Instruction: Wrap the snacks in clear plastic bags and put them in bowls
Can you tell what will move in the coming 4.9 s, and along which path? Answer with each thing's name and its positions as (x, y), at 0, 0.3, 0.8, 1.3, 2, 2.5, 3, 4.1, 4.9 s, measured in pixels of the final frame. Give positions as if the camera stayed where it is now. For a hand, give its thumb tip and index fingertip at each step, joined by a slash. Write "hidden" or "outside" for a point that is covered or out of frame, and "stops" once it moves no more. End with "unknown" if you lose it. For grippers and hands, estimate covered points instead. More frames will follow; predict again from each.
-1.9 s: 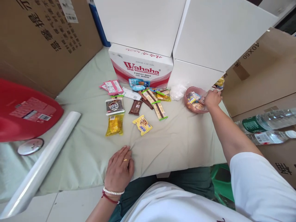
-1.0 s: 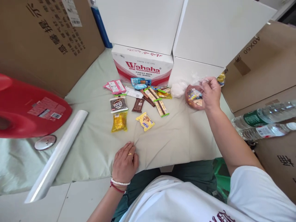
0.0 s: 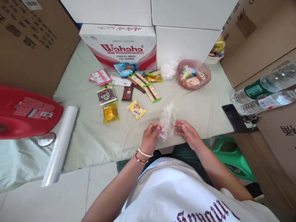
clear plastic sheet: (167, 121) (166, 124) (163, 124) (160, 126) (161, 123) (154, 126) (157, 128) (163, 129) (162, 127)
left hand: (161, 126)/(159, 126) (168, 133)/(158, 123) (149, 125)/(152, 126) (137, 135)/(138, 134) (145, 116)/(144, 120) (138, 123)/(134, 119) (147, 136)/(142, 121) (144, 136)/(141, 123) (143, 137)/(141, 123)
right hand: (180, 126)/(176, 123) (170, 124)/(170, 125) (179, 121)/(179, 122) (184, 120)/(184, 121) (182, 121)/(180, 121) (169, 121)/(162, 110) (175, 132)/(170, 133) (187, 147)/(181, 147) (154, 149)/(153, 151)

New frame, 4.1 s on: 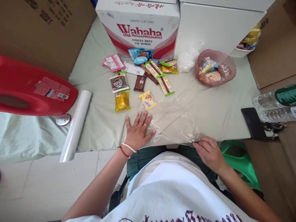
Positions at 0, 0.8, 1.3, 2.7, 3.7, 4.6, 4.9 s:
clear plastic sheet: (173, 125) (173, 124) (170, 128) (167, 124) (170, 128) (169, 130) (168, 130)
brown chocolate bar: (140, 83) (140, 83) (140, 83) (140, 83) (146, 77) (164, 121) (169, 120)
left hand: (154, 130)/(152, 115) (153, 130)/(152, 115) (154, 136)/(153, 117) (153, 140)/(152, 120) (152, 139)/(152, 120) (152, 138)/(151, 118) (142, 135)/(148, 119)
right hand: (197, 147)/(190, 147) (163, 145)/(162, 146) (171, 130)/(165, 126) (156, 80)/(157, 72) (151, 85)/(151, 78) (171, 125)/(168, 118) (179, 139)/(174, 121)

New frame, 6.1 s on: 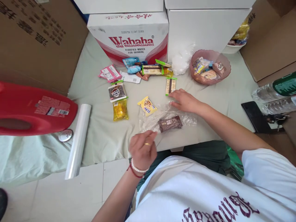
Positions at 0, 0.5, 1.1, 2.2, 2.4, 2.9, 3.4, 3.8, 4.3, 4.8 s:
clear plastic sheet: (169, 119) (159, 122) (164, 126) (173, 122) (171, 123) (165, 122) (170, 115) (223, 47) hidden hidden
brown chocolate bar: (170, 124) (170, 124) (167, 124) (171, 122) (170, 123) (165, 122) (170, 115) (223, 47) hidden hidden
left hand: (150, 140)/(157, 134) (164, 132)/(170, 124) (133, 127)/(133, 123) (171, 137)/(176, 126) (171, 138)/(176, 127) (149, 142)/(155, 138) (150, 137)/(154, 135) stops
right hand: (171, 104)/(168, 97) (166, 114)/(164, 114) (173, 128)/(163, 126) (184, 119)/(185, 116) (179, 119)/(180, 120) (156, 133)/(161, 120) (171, 119)/(168, 114) (239, 38)/(229, 45) unknown

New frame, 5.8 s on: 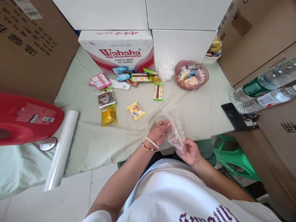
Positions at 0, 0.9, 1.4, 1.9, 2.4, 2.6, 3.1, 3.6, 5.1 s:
clear plastic sheet: (176, 131) (153, 133) (158, 132) (163, 136) (156, 133) (155, 131) (154, 127) (153, 130) (167, 126)
left hand: (171, 122)/(168, 123) (142, 123)/(143, 129) (152, 130)/(150, 126) (155, 130)/(154, 134) (140, 124)/(141, 130) (134, 123)/(134, 130) (133, 124)/(135, 130) (129, 123)/(130, 128) (144, 135)/(147, 125)
right hand: (182, 141)/(179, 139) (170, 120)/(171, 122) (160, 124)/(161, 127) (158, 125)/(157, 128) (166, 123)/(166, 126) (173, 120)/(174, 122) (170, 125)/(165, 122) (167, 129)/(161, 130) (180, 132)/(174, 129)

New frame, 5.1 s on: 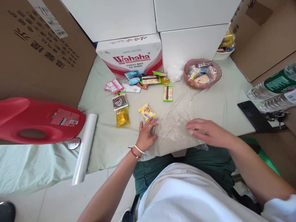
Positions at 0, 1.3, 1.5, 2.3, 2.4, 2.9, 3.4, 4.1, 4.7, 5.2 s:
clear plastic sheet: (178, 126) (170, 133) (168, 131) (167, 129) (167, 129) (168, 129) (169, 131) (170, 134) (172, 131) (172, 134)
green-edged wafer packet: (151, 80) (151, 80) (151, 80) (151, 80) (151, 80) (150, 80) (151, 78) (166, 87) (173, 94) (171, 129)
green-edged wafer packet: (168, 93) (168, 93) (168, 93) (168, 93) (168, 93) (168, 93) (168, 93) (167, 89) (173, 95) (179, 104)
dark square snack packet: (120, 102) (120, 102) (120, 102) (143, 97) (149, 97) (152, 98) stops
left hand: (156, 136)/(158, 126) (154, 137)/(152, 125) stops
right hand: (193, 133)/(187, 130) (189, 122)/(185, 121) (151, 103)/(153, 105) (140, 101)/(142, 97) (147, 96)/(151, 93) (155, 85)/(152, 76) (158, 80)/(156, 77) (162, 96)/(168, 86) (175, 99)/(178, 93) (176, 134)/(173, 125)

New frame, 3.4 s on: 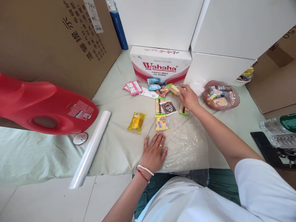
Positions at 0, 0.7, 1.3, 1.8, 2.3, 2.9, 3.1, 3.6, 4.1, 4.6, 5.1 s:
clear plastic sheet: (186, 148) (186, 151) (189, 148) (189, 151) (191, 152) (188, 149) (189, 149) (186, 148) (189, 152) (188, 153) (185, 153)
green-edged wafer packet: (174, 90) (184, 100) (189, 109) (184, 144) (205, 133) (179, 148) (179, 147) (187, 148) (184, 148) (179, 148) (186, 148)
green-edged wafer packet: (184, 109) (185, 103) (189, 110) (196, 120) (205, 135) hidden hidden hidden hidden hidden hidden
left hand: (166, 148)/(166, 136) (166, 148)/(166, 136) (166, 148)/(166, 136) (166, 148)/(166, 136) (167, 148)/(166, 134) (167, 148)/(165, 135) (167, 148)/(165, 135) (163, 146)/(164, 135) (165, 147)/(165, 135) (165, 147)/(165, 135) (152, 154)/(163, 143)
right hand: (181, 93)/(178, 89) (179, 108)/(186, 100) (190, 114)/(194, 109) (190, 151)/(187, 141) (205, 141)/(205, 132) (186, 154)/(184, 144) (185, 154)/(183, 145) (199, 162)/(194, 150) (191, 154)/(189, 144) (186, 153)/(182, 143) (198, 181)/(191, 157)

